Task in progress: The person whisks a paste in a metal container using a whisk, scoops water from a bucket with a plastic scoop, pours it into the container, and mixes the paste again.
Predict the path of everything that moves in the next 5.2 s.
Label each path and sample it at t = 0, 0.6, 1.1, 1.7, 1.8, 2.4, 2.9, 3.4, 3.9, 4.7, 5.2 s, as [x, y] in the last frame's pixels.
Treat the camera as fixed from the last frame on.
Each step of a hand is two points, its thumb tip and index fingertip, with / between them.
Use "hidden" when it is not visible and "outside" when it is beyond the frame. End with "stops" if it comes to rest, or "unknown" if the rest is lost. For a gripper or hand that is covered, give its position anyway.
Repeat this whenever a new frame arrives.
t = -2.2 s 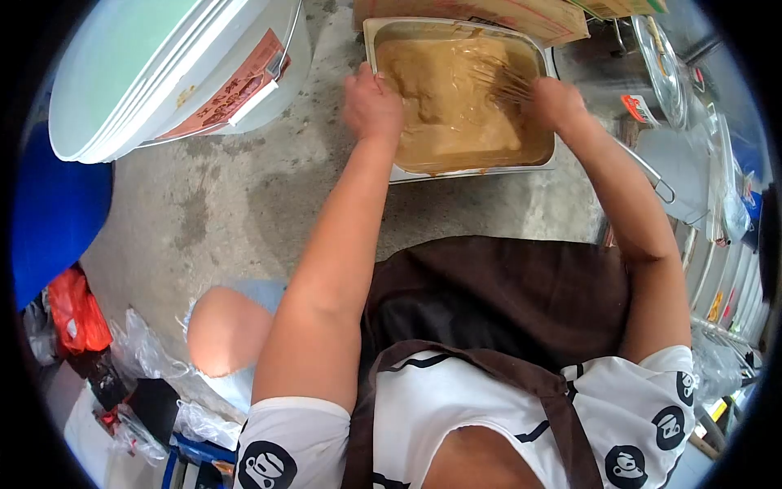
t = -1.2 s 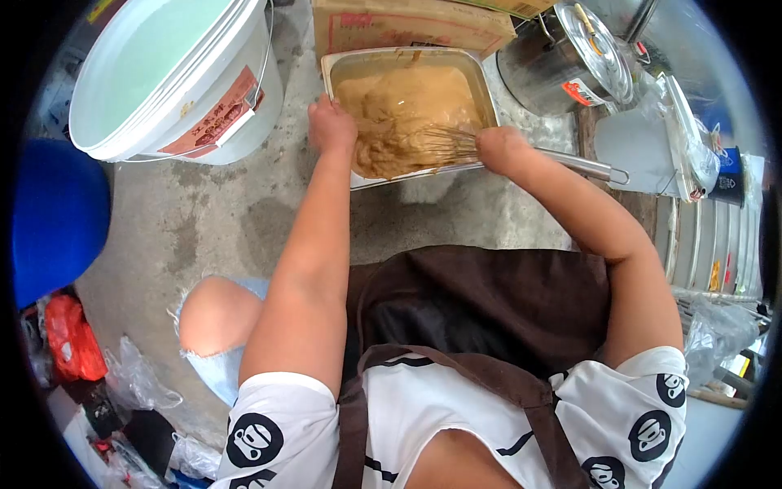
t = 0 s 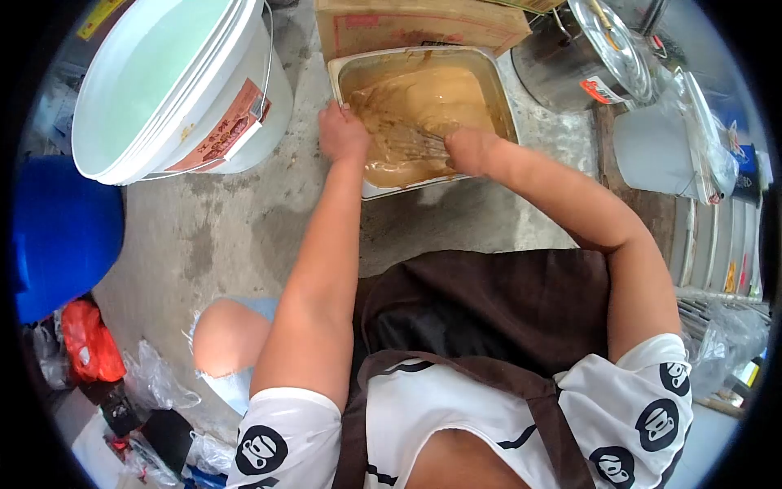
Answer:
large metal whisk: [470, 150] [530, 159] [525, 170] [536, 123] [521, 110] [463, 112] [514, 144] [497, 102] [462, 131] [506, 104] [458, 129]
right hand: [456, 158]/[459, 155] [525, 172]/[540, 158] [529, 177]/[538, 171] [518, 133]/[528, 122] [506, 118]/[512, 111] [435, 122]/[445, 115] [492, 151]/[499, 145] [476, 103]/[481, 102] [439, 138]/[443, 139] [487, 105]/[491, 107] [437, 135]/[439, 133]

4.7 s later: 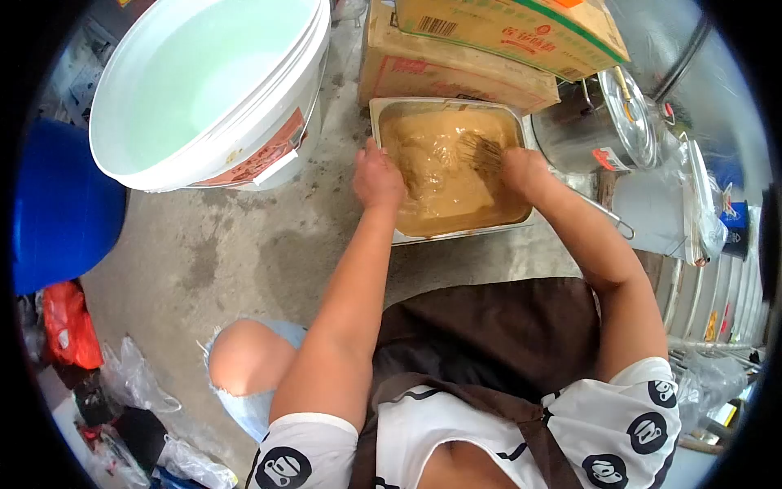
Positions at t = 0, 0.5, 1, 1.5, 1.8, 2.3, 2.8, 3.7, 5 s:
large metal whisk: [528, 171] [482, 188] [542, 189] [501, 166] [483, 192] [542, 184] [495, 166] [494, 202] [494, 202]
orange plastic scoop: [568, 2] [568, 2] [568, 2] [568, 2] [568, 2] [568, 2] [568, 2] [568, 2] [230, 50]
left hand: [383, 152]/[374, 142] [382, 152]/[371, 141] [383, 154]/[374, 143] [384, 153]/[372, 141] [383, 151]/[376, 143] [384, 154]/[373, 143] [384, 152]/[372, 139] [358, 154]/[348, 143] [352, 153]/[344, 144]
right hand: [511, 169]/[513, 171] [463, 193]/[464, 191] [528, 196]/[530, 194] [480, 170]/[483, 167] [460, 200]/[470, 194] [528, 191]/[529, 188] [476, 168]/[478, 166] outside/[612, 4] [272, 9]/[281, 5]

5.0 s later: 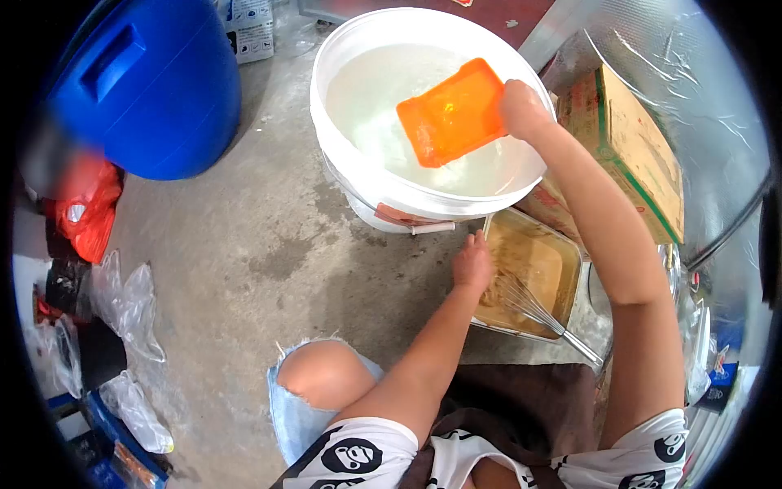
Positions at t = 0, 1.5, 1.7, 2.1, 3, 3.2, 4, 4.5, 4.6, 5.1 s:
orange plastic scoop: [453, 112] [573, 282] [561, 286] [594, 270] [438, 113] [415, 110] [588, 154] [564, 287] [568, 283] [615, 201]
right hand: [507, 111]/[511, 110] [602, 292]/[598, 297] [590, 295]/[590, 295] [631, 278]/[632, 271] [494, 115]/[496, 119] [463, 105]/[459, 112] [628, 180]/[624, 192] [596, 292]/[597, 295] [598, 288]/[604, 285] [650, 220]/[645, 223]

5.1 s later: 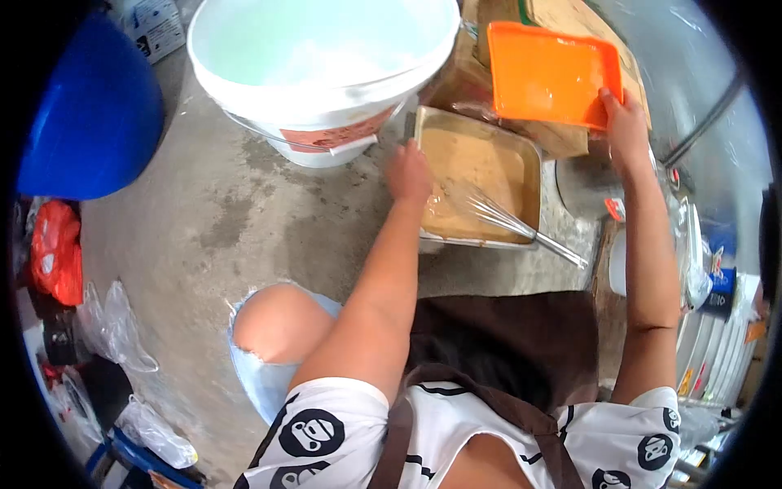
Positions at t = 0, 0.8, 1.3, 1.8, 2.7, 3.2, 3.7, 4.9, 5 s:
large metal whisk: [517, 226] [517, 226] [517, 226] [511, 221] [543, 232] [554, 202] [513, 184] [549, 205] [539, 200]
orange plastic scoop: [555, 77] outside [584, 36] [590, 45] [600, 62] stops
right hand: [600, 87]/[596, 94] outside [616, 81]/[622, 76] [510, 228]/[511, 210] [530, 233]/[532, 231] [542, 197]/[546, 194] [490, 185]/[499, 181] [536, 200]/[538, 201] [525, 197]/[529, 198]

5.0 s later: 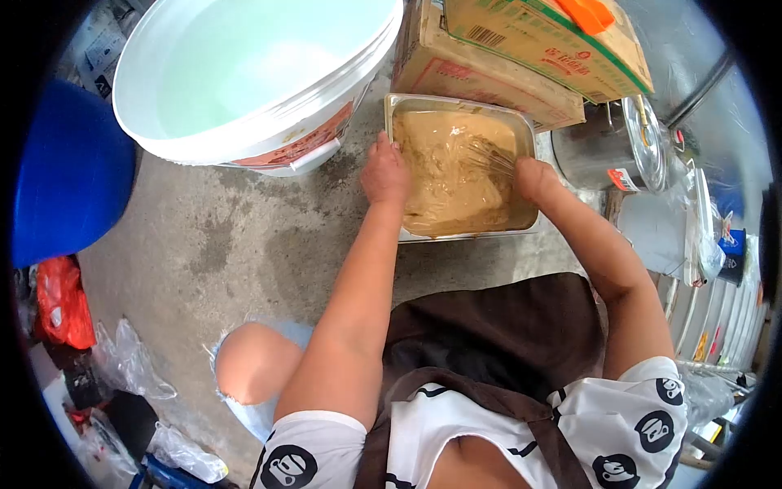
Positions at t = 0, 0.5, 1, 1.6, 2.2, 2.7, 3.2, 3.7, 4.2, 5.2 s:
large metal whisk: [535, 178] [495, 188] [545, 219] [530, 180] [499, 202] [553, 222] [546, 179] [498, 184] [543, 211] [497, 202]
right hand: [518, 180]/[523, 179] [469, 196]/[483, 191] [528, 221]/[530, 215] [512, 183]/[517, 181] [474, 210]/[481, 203] [537, 226]/[538, 218] [529, 179]/[531, 177] [483, 187]/[481, 183] [529, 219]/[529, 212] [475, 215]/[489, 212]

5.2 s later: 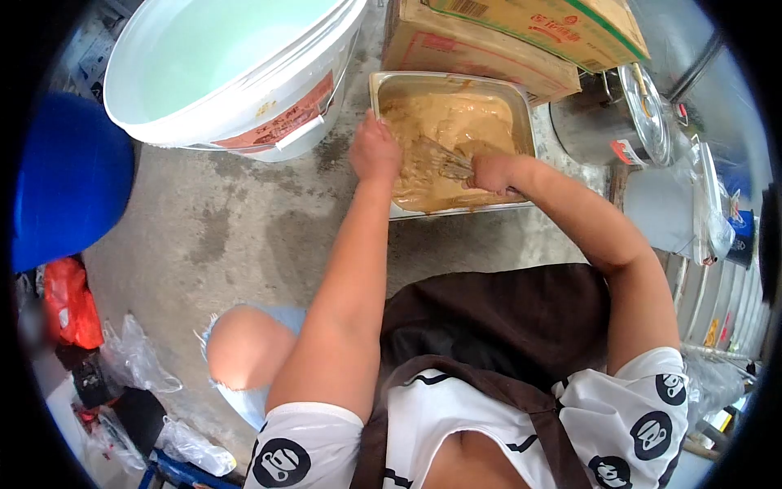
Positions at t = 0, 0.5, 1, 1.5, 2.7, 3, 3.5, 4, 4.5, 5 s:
large metal whisk: [491, 172] [552, 177] [532, 138] [492, 159] [503, 137] [491, 165] [550, 175] [517, 137] [495, 173] [554, 174]
right hand: [469, 186]/[484, 184] [535, 182]/[537, 177] [519, 143]/[522, 138] [474, 169]/[476, 165] [479, 146]/[487, 141] [477, 172]/[475, 170] [536, 181]/[536, 174] [501, 148]/[506, 144] [476, 181]/[481, 175] [541, 178]/[541, 173]

